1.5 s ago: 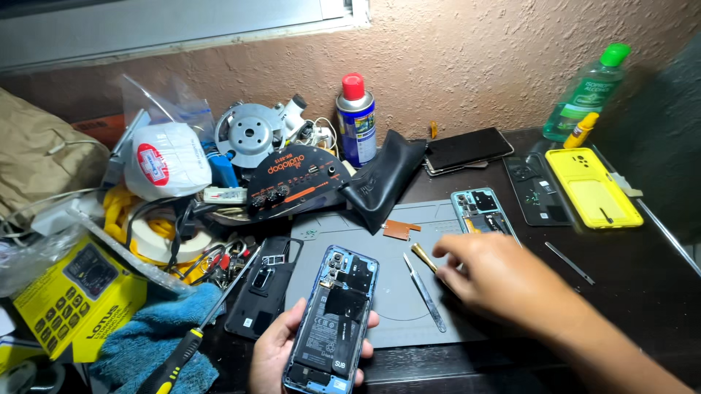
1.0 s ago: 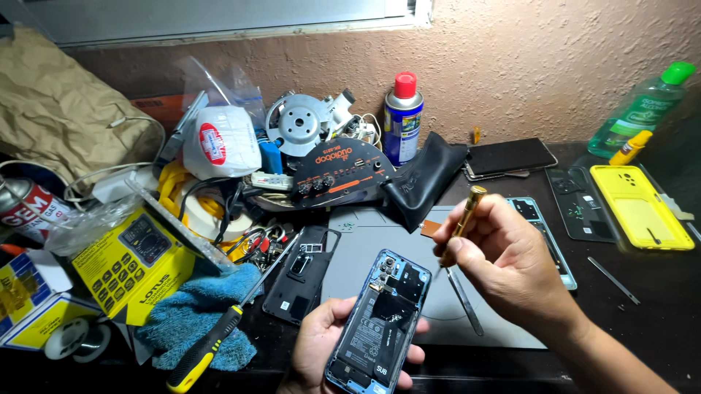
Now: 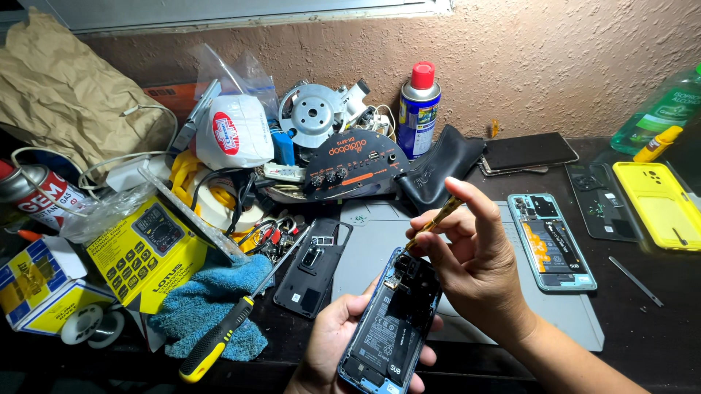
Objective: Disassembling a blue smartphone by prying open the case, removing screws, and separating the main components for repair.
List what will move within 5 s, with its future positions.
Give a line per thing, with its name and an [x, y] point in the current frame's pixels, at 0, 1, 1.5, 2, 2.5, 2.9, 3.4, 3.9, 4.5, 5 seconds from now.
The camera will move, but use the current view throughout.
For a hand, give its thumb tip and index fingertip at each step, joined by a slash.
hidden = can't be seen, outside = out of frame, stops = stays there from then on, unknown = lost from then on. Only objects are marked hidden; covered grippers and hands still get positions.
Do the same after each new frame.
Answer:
gold precision screwdriver: [436, 220] [412, 225] [403, 222] [410, 222] [421, 216] [431, 224] [428, 224] [417, 231] stops
left hand: [374, 298]/[417, 272] [374, 295]/[403, 257] [371, 294]/[396, 254] [370, 292]/[400, 263] [370, 293]/[395, 256] [367, 294]/[403, 266] [366, 292]/[405, 270] [363, 291]/[400, 264] [365, 290]/[416, 288] [365, 291]/[413, 283]
right hand: [423, 244]/[450, 184] [412, 231]/[407, 193] [401, 228]/[400, 185] [408, 226]/[407, 182] [408, 231]/[419, 173] [422, 237]/[430, 181] [413, 239]/[427, 183] [402, 248]/[405, 213] [414, 234]/[404, 201] [422, 227]/[410, 187]

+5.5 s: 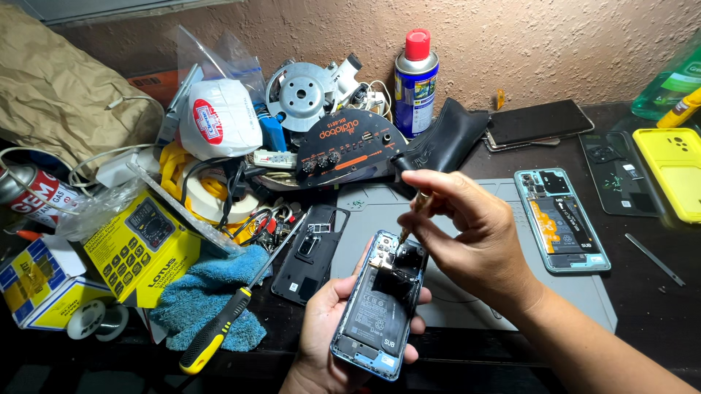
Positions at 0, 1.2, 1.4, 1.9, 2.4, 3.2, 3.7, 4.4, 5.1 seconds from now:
smartphone body with exposed battery: [380, 305] [376, 302] [377, 299] [397, 252] [389, 243] [319, 287] [315, 293] [317, 296] [320, 297]
gold precision screwdriver: [415, 213] [443, 199] [465, 210] [489, 255] [491, 264] [517, 277] stops
left hand: [362, 279]/[408, 262] [361, 277]/[394, 253] [355, 273]/[397, 259] [409, 279]/[392, 217] [392, 270]/[375, 205] [283, 277]/[336, 259] [281, 278]/[339, 264] [280, 277]/[341, 267] [282, 281]/[344, 269]
right hand: [402, 224]/[401, 176] [435, 199]/[446, 154] [481, 213]/[493, 217] [500, 265]/[500, 261] [493, 262]/[485, 253] [430, 215]/[440, 221] [388, 195]/[388, 203] [395, 214]/[409, 218] [405, 203]/[406, 204]

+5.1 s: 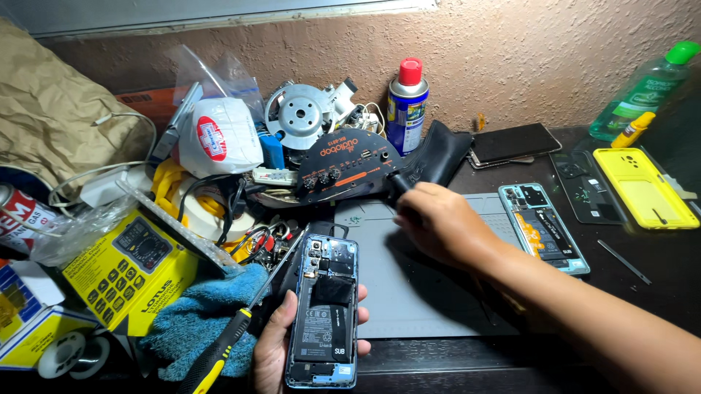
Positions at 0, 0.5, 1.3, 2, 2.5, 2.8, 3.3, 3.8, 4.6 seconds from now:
smartphone body with exposed battery: [324, 312] [327, 309] [299, 298] [345, 292] [344, 293] [356, 302] [359, 272] stops
left hand: [287, 296]/[346, 283] [292, 294]/[346, 280] [258, 288]/[312, 265] [306, 281]/[357, 274] [308, 286]/[364, 284] [321, 294]/[367, 280] [356, 286]/[343, 251] [369, 295]/[349, 252] [368, 293]/[344, 248]
right hand: [403, 216]/[404, 217] [481, 288]/[478, 273] [408, 274]/[412, 285] [537, 175]/[522, 172] [482, 177]/[474, 173] [462, 196]/[450, 181] [377, 341]/[360, 266] [381, 333]/[362, 265] [386, 331]/[363, 259]

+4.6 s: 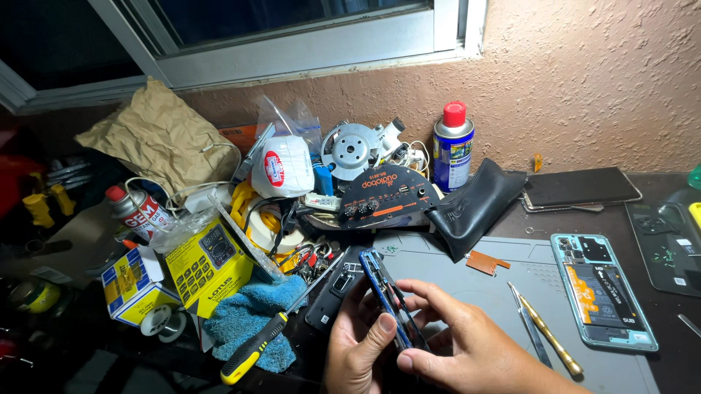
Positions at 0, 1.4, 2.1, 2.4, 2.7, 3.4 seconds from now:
smartphone body with exposed battery: [389, 301] [415, 292] [389, 291] [354, 285] [309, 283] [256, 311]
blue phone midframe: [399, 303] [445, 284] [424, 304] [421, 304] [420, 304] [338, 304]
left hand: [387, 317]/[376, 272] [432, 320]/[390, 261] [402, 308]/[382, 251] [344, 281]/[364, 264] [277, 276]/[322, 257] [211, 308]/[267, 275]
right hand: [404, 358]/[393, 285] [455, 280]/[447, 264] [464, 262]/[453, 247] [462, 261]/[454, 248] [461, 264]/[455, 251] [374, 270]/[374, 261]

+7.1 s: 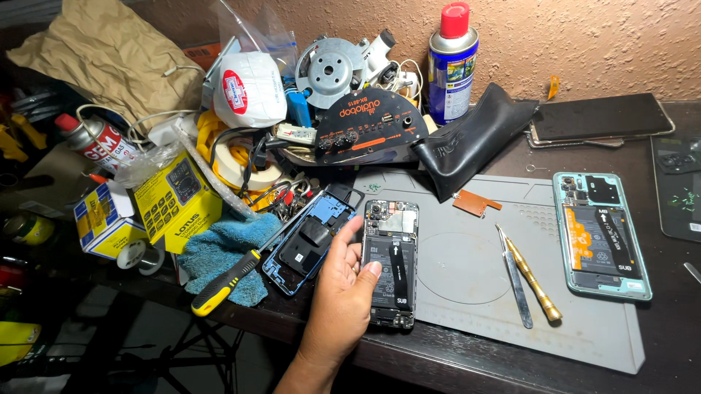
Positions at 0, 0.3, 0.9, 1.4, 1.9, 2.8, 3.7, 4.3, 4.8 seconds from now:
smartphone body with exposed battery: [390, 264] [391, 264] [386, 256] [394, 265] [397, 272] [393, 269] [393, 275] [398, 281] [400, 277]
left hand: [378, 265]/[364, 218] [381, 265]/[363, 220] [383, 266]/[349, 219] [390, 274]/[359, 218] [394, 279]/[368, 222] [390, 278]/[368, 223] [390, 279]/[370, 223] [394, 283]/[380, 228] [390, 281]/[382, 227]

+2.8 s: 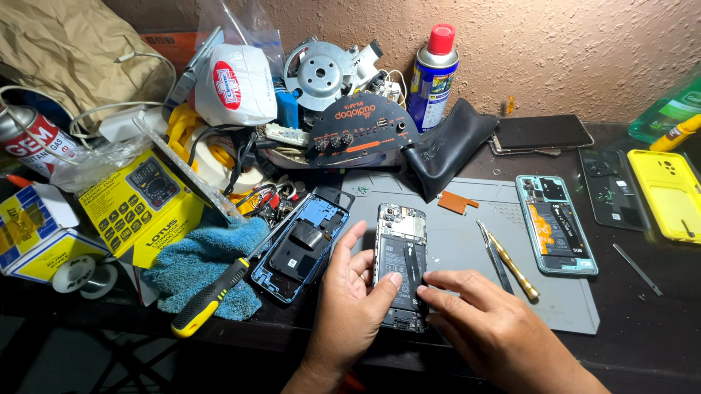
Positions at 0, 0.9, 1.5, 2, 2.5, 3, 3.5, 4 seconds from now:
left hand: [398, 276]/[368, 224] [398, 276]/[369, 224] [401, 281]/[376, 229] [398, 278]/[382, 227] [397, 280]/[410, 264] [397, 281]/[406, 262] [397, 283]/[402, 261] [398, 284]/[400, 268]
right hand: [434, 318]/[420, 294] [441, 323]/[422, 303] [445, 337]/[421, 316] [450, 316]/[433, 308] [460, 291]/[444, 294] [460, 291]/[440, 290] [462, 291]/[442, 291] [464, 288]/[446, 292]

